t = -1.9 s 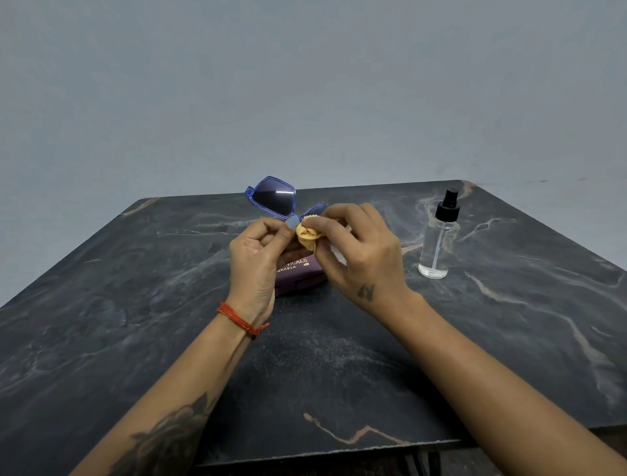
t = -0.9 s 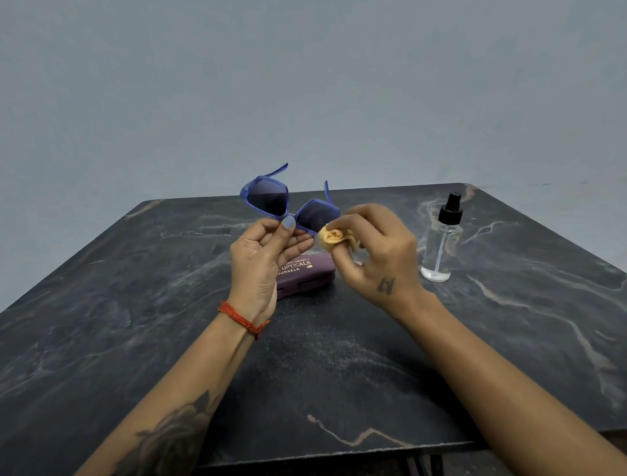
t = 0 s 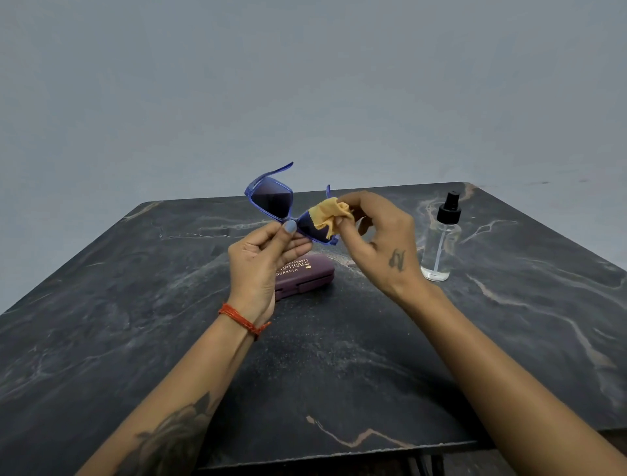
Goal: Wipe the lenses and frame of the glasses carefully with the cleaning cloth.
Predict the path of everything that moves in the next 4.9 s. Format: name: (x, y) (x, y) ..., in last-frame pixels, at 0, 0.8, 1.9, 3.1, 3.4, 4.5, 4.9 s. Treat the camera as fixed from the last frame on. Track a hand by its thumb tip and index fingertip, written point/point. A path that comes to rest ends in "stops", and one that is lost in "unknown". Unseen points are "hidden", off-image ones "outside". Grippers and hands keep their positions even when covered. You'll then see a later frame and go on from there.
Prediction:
blue sunglasses: (294, 217) (287, 213) (299, 218) (293, 211) (296, 214) (310, 238) (303, 232)
yellow cleaning cloth: (329, 214) (340, 227) (301, 205) (358, 246) (372, 250) (309, 185) (334, 218)
left hand: (293, 225)/(300, 227) (284, 221)/(291, 226) (298, 229)/(305, 228) (279, 223)/(288, 228) (281, 225)/(286, 225) (303, 242)/(318, 243) (297, 248)/(314, 237)
right hand: (342, 212)/(334, 205) (344, 217)/(345, 219) (320, 201)/(299, 197) (366, 234)/(357, 237) (370, 236)/(375, 238) (312, 195)/(294, 191) (345, 214)/(320, 200)

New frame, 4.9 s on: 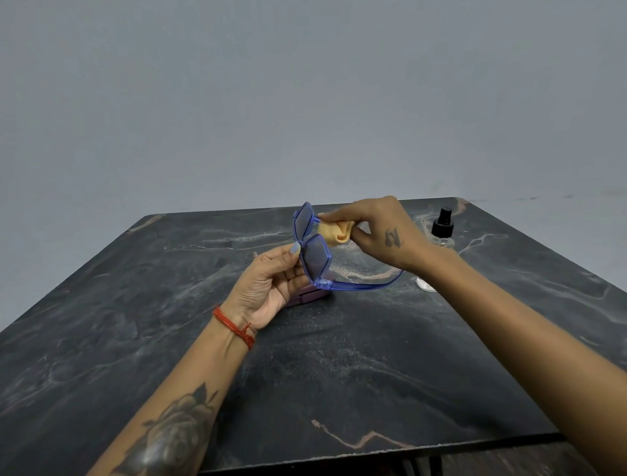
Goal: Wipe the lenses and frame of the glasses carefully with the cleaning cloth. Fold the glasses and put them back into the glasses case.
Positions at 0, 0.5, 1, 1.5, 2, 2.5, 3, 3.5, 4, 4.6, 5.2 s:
blue sunglasses: (310, 244) (312, 243) (307, 236) (311, 237) (316, 242) (325, 248) (339, 255) (342, 264) (343, 267) (350, 273) (373, 284)
yellow cleaning cloth: (335, 232) (365, 238) (417, 203) (373, 320) (380, 350) (389, 352) stops
left hand: (305, 259)/(319, 249) (305, 258)/(317, 249) (300, 249)/(307, 246) (304, 247)/(314, 252) (311, 253)/(315, 257) (322, 261)/(325, 260) (300, 235)/(320, 244) (300, 255)/(305, 234) (300, 259)/(310, 234) (298, 262)/(320, 246) (327, 292)/(339, 284)
right hand: (346, 228)/(322, 215) (371, 234)/(356, 224) (420, 204)/(417, 191) (382, 318)/(371, 314) (395, 349)/(363, 327) (363, 264)/(368, 255) (379, 258)/(383, 241) (380, 260)/(376, 236) (381, 265)/(369, 250) (396, 264)/(375, 266) (405, 296)/(401, 286)

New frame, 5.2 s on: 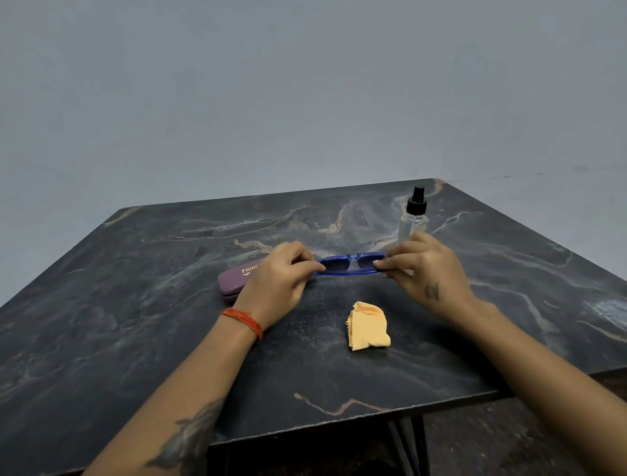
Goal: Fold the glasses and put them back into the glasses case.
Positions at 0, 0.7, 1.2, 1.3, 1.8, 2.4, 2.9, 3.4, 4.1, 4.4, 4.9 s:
blue sunglasses: (352, 263) (366, 286) (375, 300) stops
yellow cleaning cloth: (367, 327) (367, 327) (367, 327) (366, 330) (360, 312) (364, 306) (348, 325) (347, 326) (353, 337) stops
left hand: (306, 274)/(318, 265) (321, 300)/(333, 293) (349, 294)/(350, 279) (349, 304)/(352, 280) (356, 313)/(354, 276) (341, 334)/(345, 328) (310, 328)/(313, 319) (307, 326)/(311, 315) (295, 337)/(305, 339) (317, 342)/(322, 325) (315, 340)/(313, 335)
right hand: (382, 274)/(378, 264) (403, 289)/(393, 290) (361, 296)/(360, 283) (354, 306)/(357, 293) (358, 285)/(360, 282) (387, 259)/(383, 261) (391, 312)/(394, 307) (381, 316)/(380, 309) (410, 329)/(394, 333) (382, 331)/(391, 325) (377, 329)/(365, 309)

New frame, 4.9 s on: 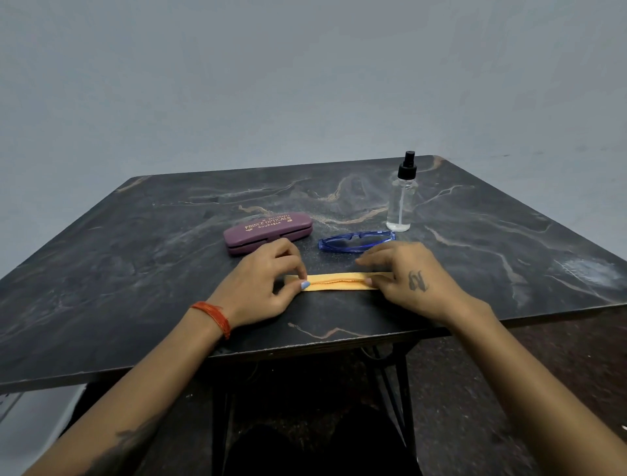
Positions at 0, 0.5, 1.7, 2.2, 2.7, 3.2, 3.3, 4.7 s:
yellow cleaning cloth: (339, 282) (335, 283) (337, 281) (337, 281) (337, 281) (337, 281) (337, 281) (299, 245)
left hand: (307, 280)/(306, 279) (310, 296)/(325, 280) (265, 245)/(250, 210) (267, 250)/(249, 202) (266, 247)/(250, 194) stops
right hand: (364, 277)/(354, 261) (359, 297)/(340, 271) (276, 237)/(263, 214) (269, 213)/(258, 203) (263, 201)/(258, 200) (294, 198)/(282, 180) (308, 220)/(296, 204) (300, 243)/(289, 244)

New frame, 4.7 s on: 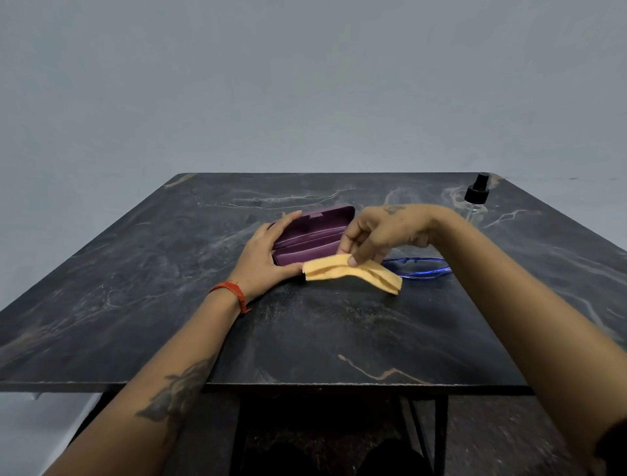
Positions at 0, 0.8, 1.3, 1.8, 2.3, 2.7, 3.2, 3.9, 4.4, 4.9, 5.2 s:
blue sunglasses: (416, 267) (416, 267) (416, 267) (416, 267) (416, 267) (416, 267) (416, 267) (411, 270) (356, 231) (318, 244) (317, 246)
yellow cleaning cloth: (353, 268) (302, 254) (309, 252) (311, 254) (294, 255) (305, 252) (308, 261) stops
right hand: (352, 264)/(340, 264) (314, 240)/(303, 244) (339, 232)/(327, 236) (351, 243)/(331, 246) (311, 265)/(304, 253) (313, 262)/(316, 250) (367, 235)/(359, 214) (408, 274)/(396, 262) (372, 247)/(360, 239) (336, 260)/(319, 250) (339, 259)/(318, 251)

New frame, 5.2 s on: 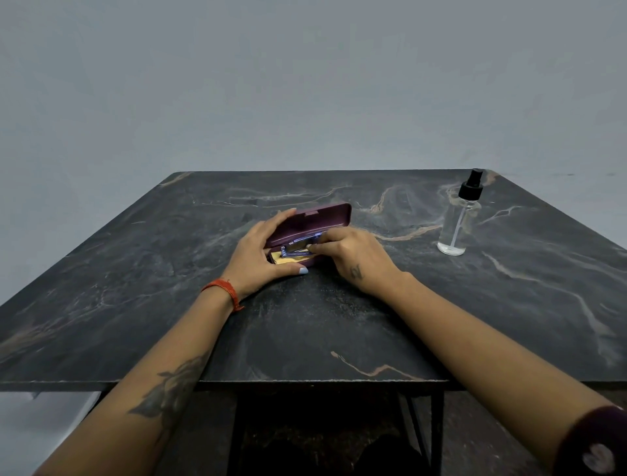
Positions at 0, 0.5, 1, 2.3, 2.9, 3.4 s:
purple glasses case: (310, 235) (310, 236) (308, 242) (311, 245) (331, 245) (363, 242)
left hand: (310, 268)/(296, 207) (310, 269)/(297, 207) (308, 266)/(302, 228) (306, 263)/(305, 243) (319, 265)/(319, 230) (348, 259)/(347, 227)
right hand: (334, 256)/(312, 249) (340, 258)/(312, 250) (342, 225)/(342, 208) (337, 237)/(346, 226) (347, 258)/(350, 224) (381, 258)/(385, 228)

